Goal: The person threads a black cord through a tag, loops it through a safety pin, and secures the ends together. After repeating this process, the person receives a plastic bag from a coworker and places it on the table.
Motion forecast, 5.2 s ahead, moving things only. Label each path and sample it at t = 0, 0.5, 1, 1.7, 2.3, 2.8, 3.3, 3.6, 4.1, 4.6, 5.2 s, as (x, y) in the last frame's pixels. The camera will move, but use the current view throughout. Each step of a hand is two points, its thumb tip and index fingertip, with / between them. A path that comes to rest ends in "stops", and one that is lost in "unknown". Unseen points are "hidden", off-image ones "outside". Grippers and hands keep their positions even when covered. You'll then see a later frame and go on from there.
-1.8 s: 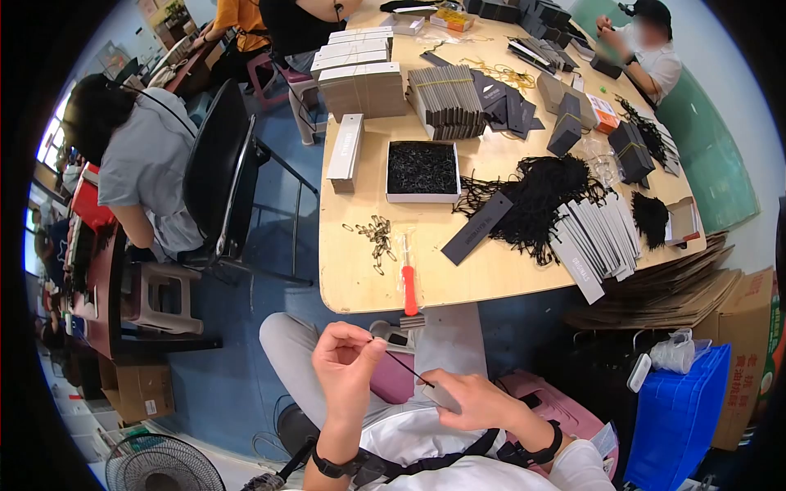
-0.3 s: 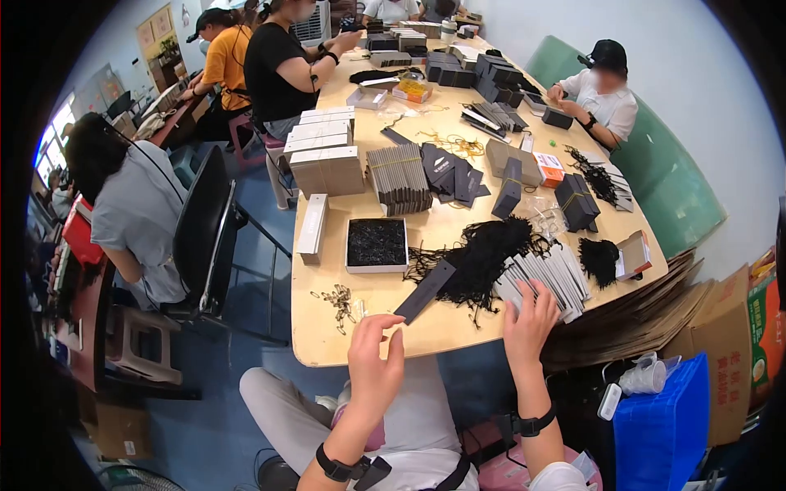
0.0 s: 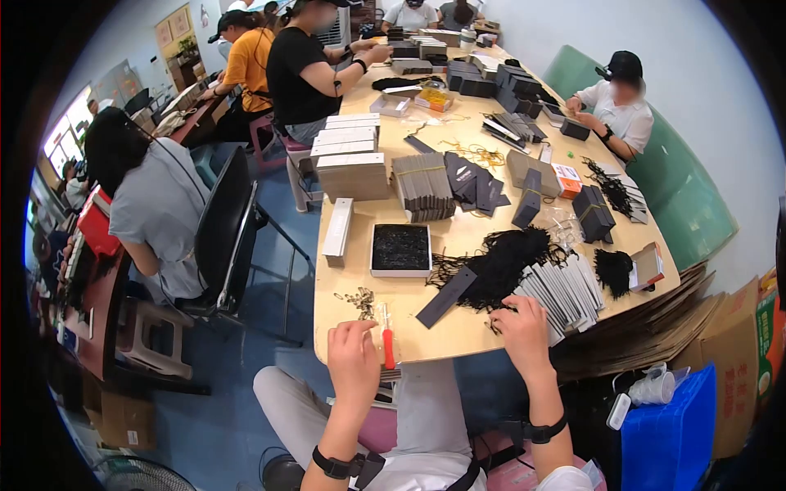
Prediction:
black cord: (501, 314) (480, 309) (446, 340) (444, 343) (450, 336) (442, 349) (439, 349) (437, 352) (437, 358) (414, 380) (403, 419)
small safety pin: hidden hidden hidden (345, 295) (368, 326) (405, 364) (402, 366) (403, 372) (401, 385) (382, 390) hidden
left hand: (369, 336)/(372, 326) (340, 319)/(338, 306) (336, 304)/(330, 301) (338, 299)/(339, 292) (364, 331)/(359, 329) (402, 371)/(395, 369) (400, 372)/(394, 370) (394, 376)/(397, 372) (393, 386)/(400, 383) (379, 394)/(380, 392) (386, 407)/(394, 409)
right hand: (501, 321)/(498, 314) (481, 315)/(486, 313) (407, 373)/(411, 370) (404, 371)/(406, 367) (418, 357)/(416, 351) (419, 366)/(420, 357) (412, 368)/(414, 363) (412, 372)/(416, 370) (408, 385)/(409, 381) (487, 349)/(475, 346) (421, 429)/(421, 424)

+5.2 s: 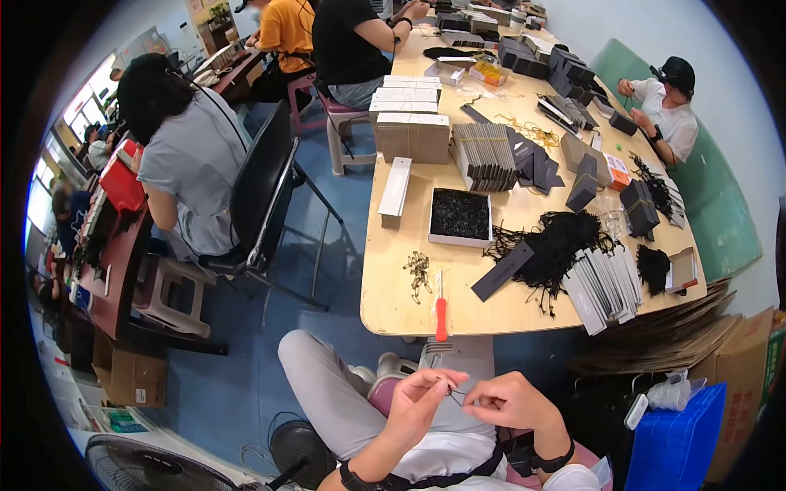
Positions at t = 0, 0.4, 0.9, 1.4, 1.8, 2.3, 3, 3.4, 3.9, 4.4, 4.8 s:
black cord: (456, 395) (444, 404) (456, 411) (459, 401) (461, 401) (463, 413) (451, 406) (443, 389) (429, 388) (441, 395) (447, 405)
left hand: (442, 382)/(449, 384) (457, 437)/(462, 434) (450, 422)/(454, 415) (456, 404)/(458, 398) (459, 409)/(458, 404) (459, 419)/(462, 419) (447, 404)/(450, 408) (428, 393)/(433, 396) (429, 393)/(437, 391) (423, 406)/(433, 407) (446, 425)/(450, 420)
right hand: (471, 407)/(471, 401) (472, 402)/(458, 385) (469, 400)/(469, 394) (457, 414)/(468, 398) (457, 417)/(468, 399) (463, 422)/(467, 403) (458, 402)/(459, 396) (456, 388)/(462, 383) (451, 396)/(453, 392) (459, 381)/(461, 380) (466, 387)/(466, 386)

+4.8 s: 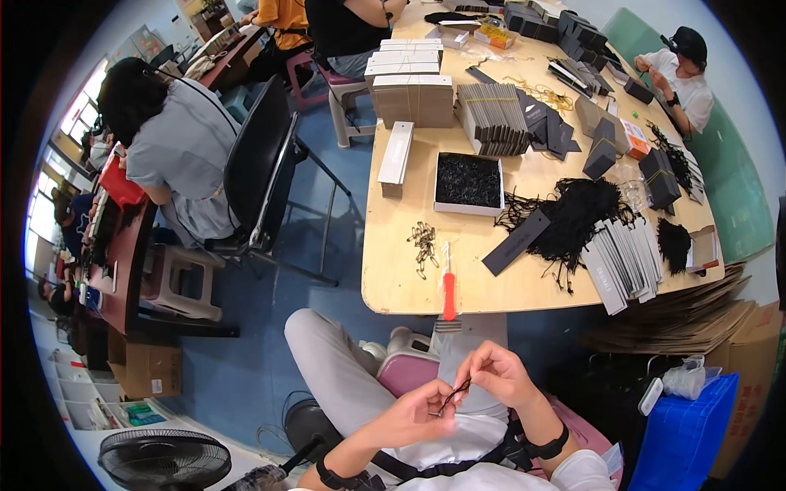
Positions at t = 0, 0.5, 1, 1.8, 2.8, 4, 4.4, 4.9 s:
black cord: (454, 393) (447, 382) (447, 391) (446, 388) (444, 364) (447, 360) (444, 357) (445, 371)
left hand: (453, 416)/(457, 410) (451, 389)/(448, 375) (444, 394)/(449, 391) (449, 394)/(448, 382) (444, 367)/(443, 360) (447, 361)/(450, 356) (445, 358)/(448, 353) (445, 372)/(445, 369)
right hand: (475, 374)/(475, 373) (462, 380)/(467, 375) (458, 386)/(456, 380) (462, 391)/(460, 380) (461, 361)/(463, 355) (469, 360)/(463, 351) (466, 357)/(459, 349) (471, 370)/(465, 363)

